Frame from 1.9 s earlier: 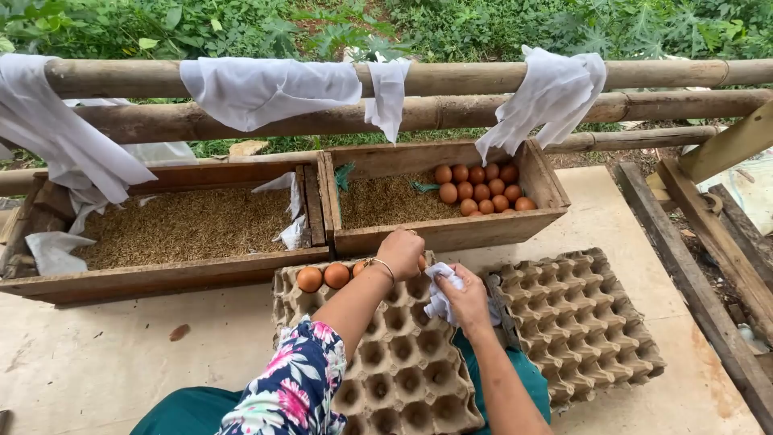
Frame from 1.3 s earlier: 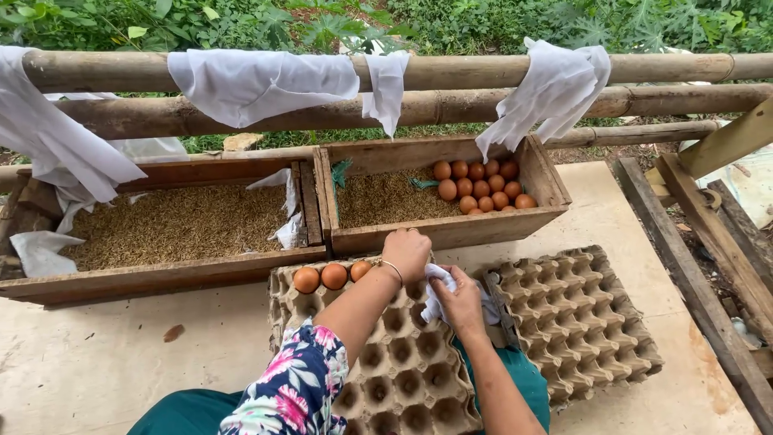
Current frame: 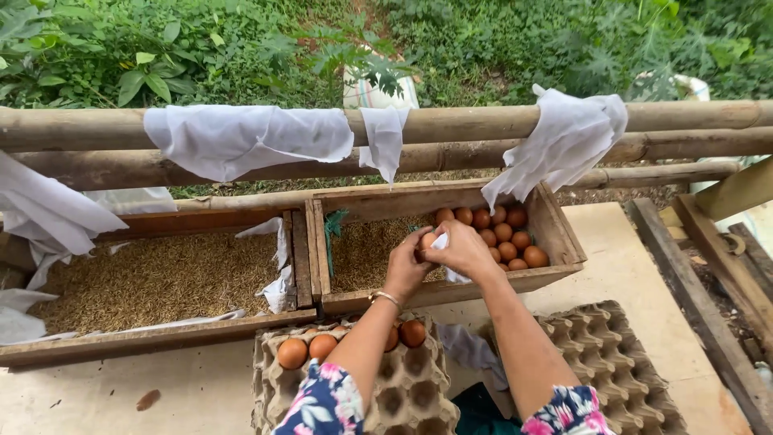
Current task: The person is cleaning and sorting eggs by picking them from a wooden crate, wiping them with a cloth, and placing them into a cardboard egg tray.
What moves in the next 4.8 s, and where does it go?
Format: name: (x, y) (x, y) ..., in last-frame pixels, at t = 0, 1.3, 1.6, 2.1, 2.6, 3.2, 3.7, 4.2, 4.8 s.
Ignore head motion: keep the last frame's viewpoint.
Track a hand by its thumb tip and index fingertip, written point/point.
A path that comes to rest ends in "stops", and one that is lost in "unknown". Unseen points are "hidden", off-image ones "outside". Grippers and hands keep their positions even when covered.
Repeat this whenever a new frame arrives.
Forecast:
white wiping cloth: (447, 254) outside outside outside outside outside outside outside outside
brown egg: (429, 242) outside outside outside outside outside outside outside outside
left hand: (440, 264)/(432, 230) outside outside outside outside outside outside outside outside
right hand: (423, 255)/(437, 239) outside outside outside outside/(382, 432) outside outside outside outside

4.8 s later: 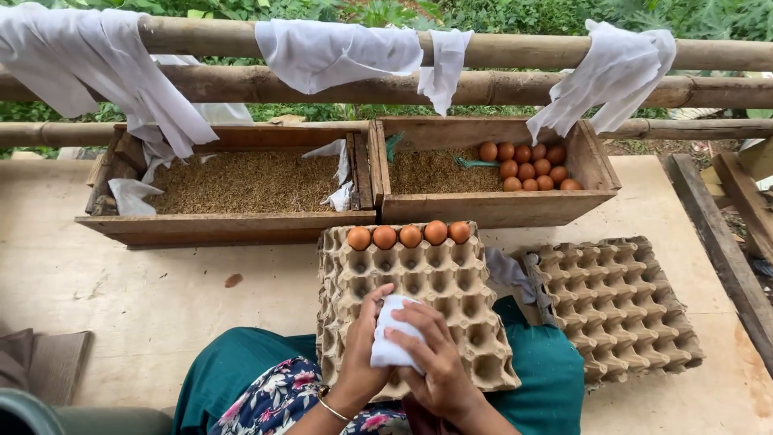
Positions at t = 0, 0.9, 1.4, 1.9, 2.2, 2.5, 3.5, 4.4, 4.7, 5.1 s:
white wiping cloth: (394, 331) (396, 313) (400, 322) (435, 318) (437, 320) (438, 321) (456, 294) (491, 170) (492, 168) (506, 157)
brown egg: (406, 326) (398, 332) (364, 288) (360, 260) stops
left hand: (406, 347)/(392, 286) (403, 350)/(388, 316) (378, 298)/(359, 274) (365, 274)/(355, 247) (371, 273)/(356, 249) (371, 273)/(355, 246) (358, 295)/(337, 272) (481, 153)/(490, 145) (480, 158)/(481, 158) (484, 146)/(483, 147)
right hand: (393, 361)/(385, 335) (397, 313)/(389, 295) (413, 304)/(399, 301) (451, 304)/(439, 296) (450, 308)/(437, 297) (452, 309)/(441, 299) (458, 314)/(454, 284) (502, 171)/(503, 163) (503, 169)/(504, 163) (509, 162)/(514, 151)

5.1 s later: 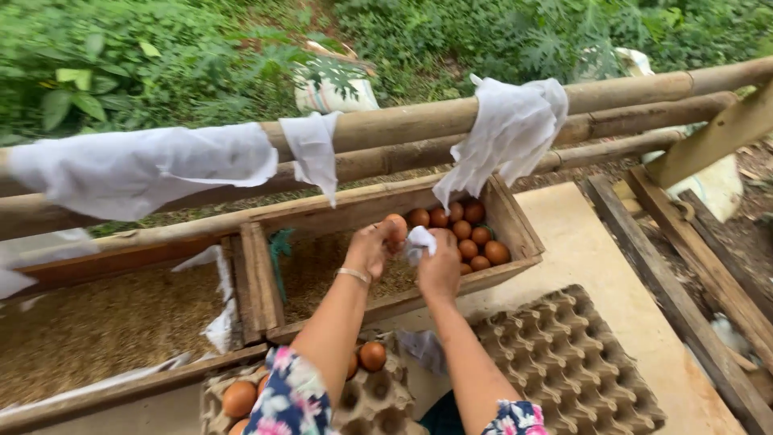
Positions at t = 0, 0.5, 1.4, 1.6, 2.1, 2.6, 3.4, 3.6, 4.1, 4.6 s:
white wiping cloth: (419, 243) (297, 361) outside outside outside outside outside outside outside outside
brown egg: (395, 227) (361, 296) outside outside outside outside outside outside outside outside
left hand: (394, 227)/(394, 226) (321, 374)/(302, 360) outside outside outside outside outside outside outside outside/(272, 428)
right hand: (425, 249)/(427, 235) (305, 376)/(295, 340) outside outside outside outside outside outside outside outside

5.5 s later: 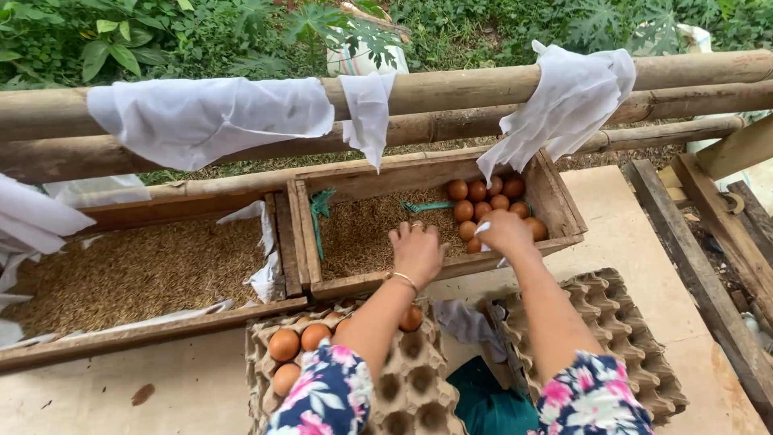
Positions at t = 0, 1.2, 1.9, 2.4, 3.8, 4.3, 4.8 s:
white wiping cloth: (484, 236) (346, 411) (359, 434) outside (415, 382) (382, 374) (376, 380)
brown egg: hidden hidden outside outside (345, 375) (362, 358) (362, 363)
left hand: (447, 245)/(434, 239) (358, 406)/(339, 351) outside outside (359, 394)/(341, 355) (361, 374)/(356, 352) (360, 381)/(356, 361)
right hand: (482, 237)/(478, 231) outside/(327, 419) (385, 434)/(358, 420) outside (401, 393)/(410, 376) (389, 375)/(381, 370) (381, 384)/(373, 366)

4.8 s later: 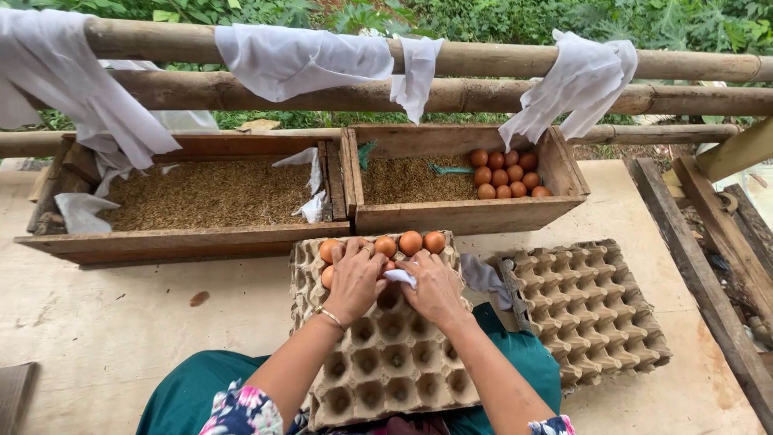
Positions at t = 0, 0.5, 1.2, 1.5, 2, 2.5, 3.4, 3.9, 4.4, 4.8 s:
white wiping cloth: (400, 278) (455, 212) (467, 182) (470, 181) (458, 187) (380, 287) (387, 342) (399, 339) (410, 349) (413, 330)
brown egg: (486, 191) (486, 191) (463, 197) (451, 200) (429, 206) (414, 240) (378, 324) (384, 333) (395, 332) (394, 330)
left hand: (386, 280)/(384, 263) (434, 229)/(433, 213) (466, 200)/(464, 204) (471, 197)/(469, 196) (453, 214)/(441, 197) (386, 321)/(371, 273) (393, 344)/(364, 309) (402, 353)/(379, 320) (414, 354)/(386, 320) (415, 352)/(395, 316)
right hand: (404, 280)/(398, 269) (463, 218)/(453, 208) (480, 181)/(478, 183) (468, 186)/(477, 178) (479, 180)/(486, 170) (382, 289)/(387, 293) (405, 320)/(386, 315) (410, 326)/(398, 316) (423, 324)/(411, 316) (412, 333)/(405, 310)

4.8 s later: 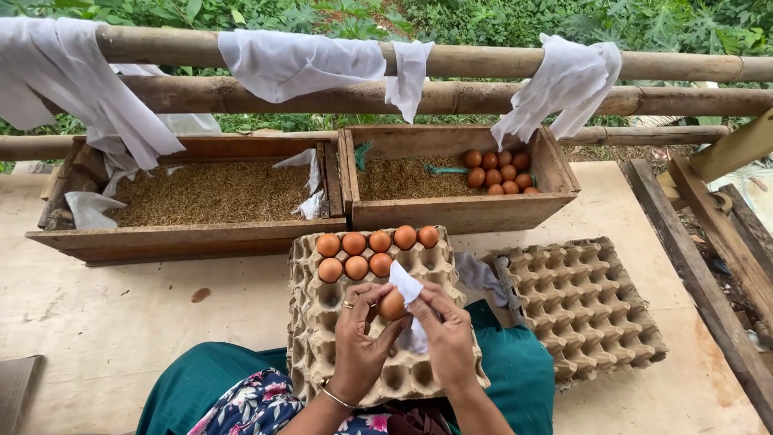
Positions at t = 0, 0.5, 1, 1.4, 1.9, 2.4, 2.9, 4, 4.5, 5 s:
white wiping cloth: (409, 302) (420, 296) (415, 253) (421, 261) (434, 280) (430, 275) (492, 190) (467, 176) (396, 253) (354, 318)
brown egg: (393, 303) (408, 274) (400, 264) (415, 246) (411, 256) (408, 261) stops
brown egg: (476, 178) (476, 178) (476, 178) (476, 178) (476, 178) (476, 178) (476, 178) hidden (395, 268) hidden
left hand: (412, 321)/(393, 288) (423, 290)/(402, 262) (417, 278)/(403, 249) (431, 258)/(414, 233) (410, 271)/(408, 249) (407, 276)/(403, 255) (464, 200)/(455, 194) (473, 202)/(458, 166) (406, 286)/(381, 246) (379, 349)/(359, 316)
right hand: (409, 304)/(403, 284) (435, 281)/(431, 270) (415, 279)/(411, 258) (434, 237)/(422, 237) (429, 276)/(426, 263) (426, 274)/(422, 262) (485, 189)/(492, 176) (474, 176)/(461, 164) (411, 245)/(401, 241) (365, 324)/(353, 312)

